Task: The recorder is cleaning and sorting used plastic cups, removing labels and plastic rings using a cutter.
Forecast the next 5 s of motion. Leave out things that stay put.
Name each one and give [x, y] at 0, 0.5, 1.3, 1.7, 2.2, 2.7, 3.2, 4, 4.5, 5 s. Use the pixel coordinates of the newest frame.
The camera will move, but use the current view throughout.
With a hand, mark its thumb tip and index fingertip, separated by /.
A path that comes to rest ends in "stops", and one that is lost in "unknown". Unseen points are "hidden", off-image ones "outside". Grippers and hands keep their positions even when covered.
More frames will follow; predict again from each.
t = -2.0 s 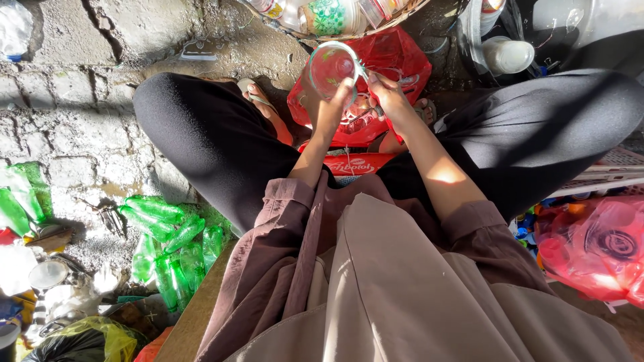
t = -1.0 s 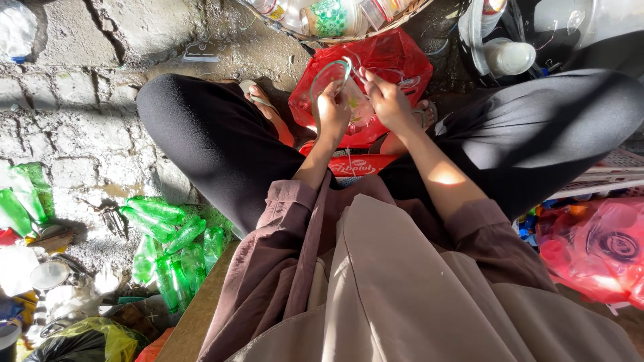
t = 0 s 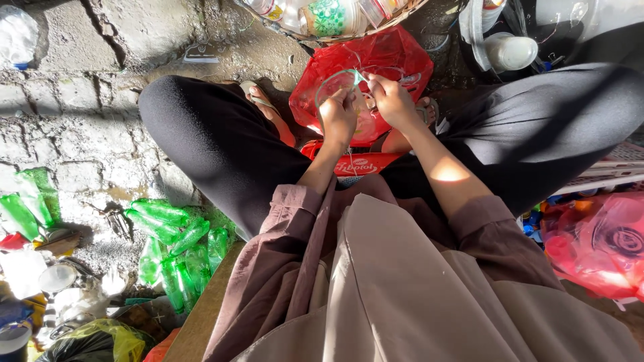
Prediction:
clear plastic cup with teal rim: [344, 98] [340, 97] [342, 99] [348, 102] [346, 99] [335, 93] [330, 83] [333, 90] [340, 97] [334, 86]
red box cutter: [369, 84] [358, 88] [355, 97] [367, 87] [367, 88] [356, 93] [362, 95] stops
right hand: [369, 83]/[362, 77] [360, 94]/[354, 78] [359, 103]/[355, 89] [365, 86]/[362, 82] [366, 82]/[363, 77] [360, 96]/[357, 85] [366, 95]/[363, 93] [369, 91]/[359, 91] [357, 86]/[352, 85] [361, 91]/[360, 86]

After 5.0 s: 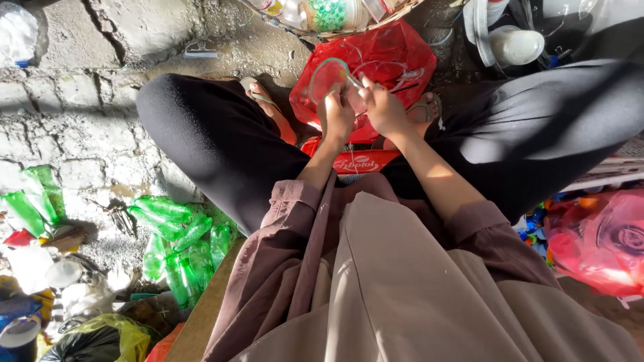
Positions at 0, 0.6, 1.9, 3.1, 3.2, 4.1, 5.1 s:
red box cutter: [361, 88] [375, 79] [353, 92] [364, 96] [366, 95] [374, 76] [359, 90]
right hand: [362, 89]/[361, 84] [374, 82]/[371, 81] [358, 96]/[353, 85] [368, 99]/[364, 95] [368, 94]/[366, 90] [375, 76]/[375, 86] [362, 96]/[370, 97]

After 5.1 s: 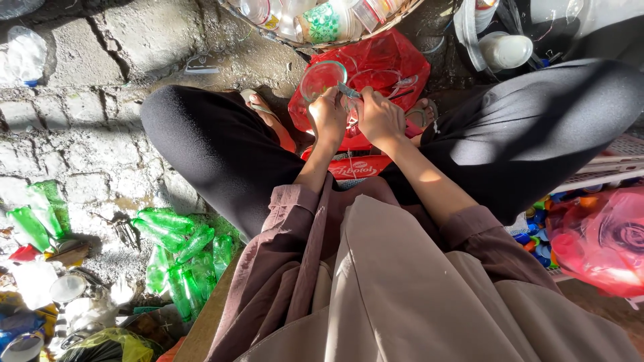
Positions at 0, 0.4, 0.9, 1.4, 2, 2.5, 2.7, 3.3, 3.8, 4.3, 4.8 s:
clear plastic cup with teal rim: [325, 82] [335, 100] [334, 98] [339, 98] [345, 108] [341, 108] [345, 109] [340, 101] [343, 108] [341, 104] [351, 113]
red box cutter: [353, 94] [369, 85] [351, 97] [357, 94] [358, 87] [353, 102] [355, 102] [356, 93] [353, 101] [353, 99] [357, 90]
left hand: [340, 94]/[345, 93] [348, 108]/[350, 105] [337, 96]/[340, 97] [343, 99]/[346, 92] [352, 109]/[356, 100] [340, 101]/[344, 102] [341, 102]/[345, 100] [344, 99]/[347, 97] [340, 105]/[347, 101] [341, 101]/[344, 101] [341, 105]/[345, 107]
right hand: [356, 99]/[364, 100] [368, 84]/[372, 90] [351, 101]/[358, 104] [358, 92]/[364, 104] [356, 84]/[357, 96] [354, 104]/[361, 110] [356, 102]/[362, 108] [358, 90]/[360, 104] [357, 102]/[363, 109] [356, 100]/[361, 110] [357, 90]/[363, 100]

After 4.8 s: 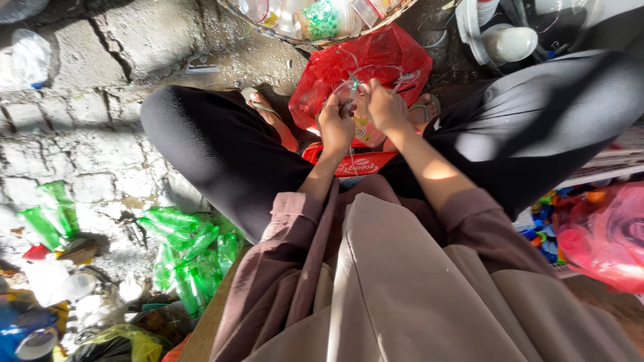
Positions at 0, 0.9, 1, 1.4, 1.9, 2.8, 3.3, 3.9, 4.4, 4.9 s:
red box cutter: [362, 87] [367, 89] [367, 91] [360, 97] [353, 98] [361, 96] [359, 89] [360, 100] [356, 90] [362, 94]
left hand: [345, 102]/[349, 104] [350, 100]/[351, 97] [348, 99]/[350, 94] [342, 97]/[346, 93] [337, 98]/[340, 94] [341, 95]/[343, 90] [349, 102]/[357, 99] [341, 98]/[342, 94] [346, 104]/[350, 102] [345, 96]/[344, 99]
right hand: [362, 87]/[368, 97] [367, 84]/[366, 101] [369, 87]/[370, 101] [363, 101]/[369, 106] [353, 100]/[360, 106] [361, 100]/[371, 99] [361, 88]/[370, 94] [363, 104]/[369, 104] [354, 88]/[364, 94] [364, 96]/[372, 101]

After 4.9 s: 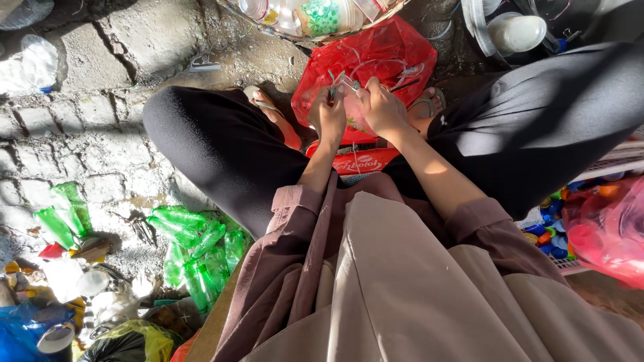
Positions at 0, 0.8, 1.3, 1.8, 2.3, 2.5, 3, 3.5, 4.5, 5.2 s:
clear plastic cup with teal rim: [350, 105] [359, 120] [358, 106] [344, 85] [331, 83] [340, 81] [365, 67] [410, 64] [538, 33] hidden
red box cutter: [358, 89] [371, 76] [373, 81] [362, 92] [371, 69] [380, 74] [408, 78] [450, 77] [544, 46] outside
left hand: [341, 92]/[340, 94] [335, 92]/[344, 85] [358, 103]/[360, 85] [341, 93]/[346, 92] [344, 104]/[348, 93] [350, 107]/[355, 95] [341, 88]/[335, 74] [340, 80]/[337, 63] [339, 81]/[330, 72] [367, 85]/[315, 92]
right hand: [361, 91]/[368, 96] [363, 87]/[362, 83] [367, 91]/[365, 73] [357, 98]/[367, 91] [372, 65]/[376, 76] [367, 78]/[369, 78] [394, 69]/[395, 70] [443, 52]/[437, 48] [533, 59]/[545, 53] outside

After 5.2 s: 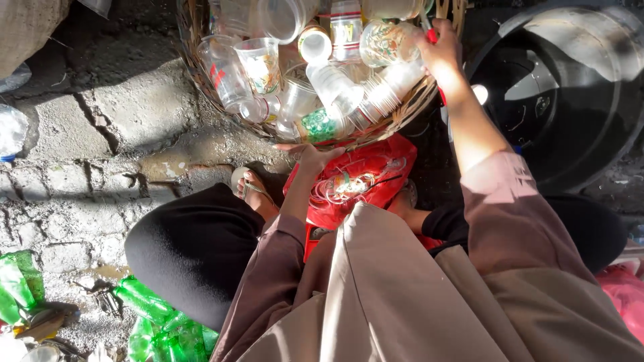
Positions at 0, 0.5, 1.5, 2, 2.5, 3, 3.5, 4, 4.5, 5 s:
red box cutter: [433, 38] [424, 45] [424, 50] [389, 17] [422, 42] [406, 76] [413, 89] [363, 123] [350, 114] [344, 153]
stack of clear plastic cups: [390, 90] [367, 67] [331, 9] [320, 11] [320, 11] [320, 11] [320, 11] [320, 11] [320, 11] hidden
orange and green patterned cup: [387, 43] [269, 47] stops
clear cup with green film lid: hidden hidden hidden hidden [395, 34] [390, 40] [379, 53] [313, 114] [303, 119] [292, 116]
small clear cup with yellowish rim: hidden hidden hidden hidden [370, 48] [344, 57] [284, 76] [266, 83] stops
left hand: [340, 149]/[292, 151] [344, 150]/[304, 153] [340, 140]/[313, 147] [329, 137]/[300, 146] [326, 133]/[281, 139] [371, 87]/[359, 76] [288, 95]/[267, 83] [271, 101]/[302, 89] [299, 113]/[313, 115] [283, 113]/[296, 97]
right hand: [418, 33]/[435, 27] [387, 36]/[406, 17] [412, 14]/[415, 15] [385, 22]/[386, 23] [412, 45]/[414, 40] [393, 68]/[400, 64] [413, 59]/[412, 58] [337, 128]/[343, 118] [335, 118]/[350, 100] [345, 149]/[342, 155]

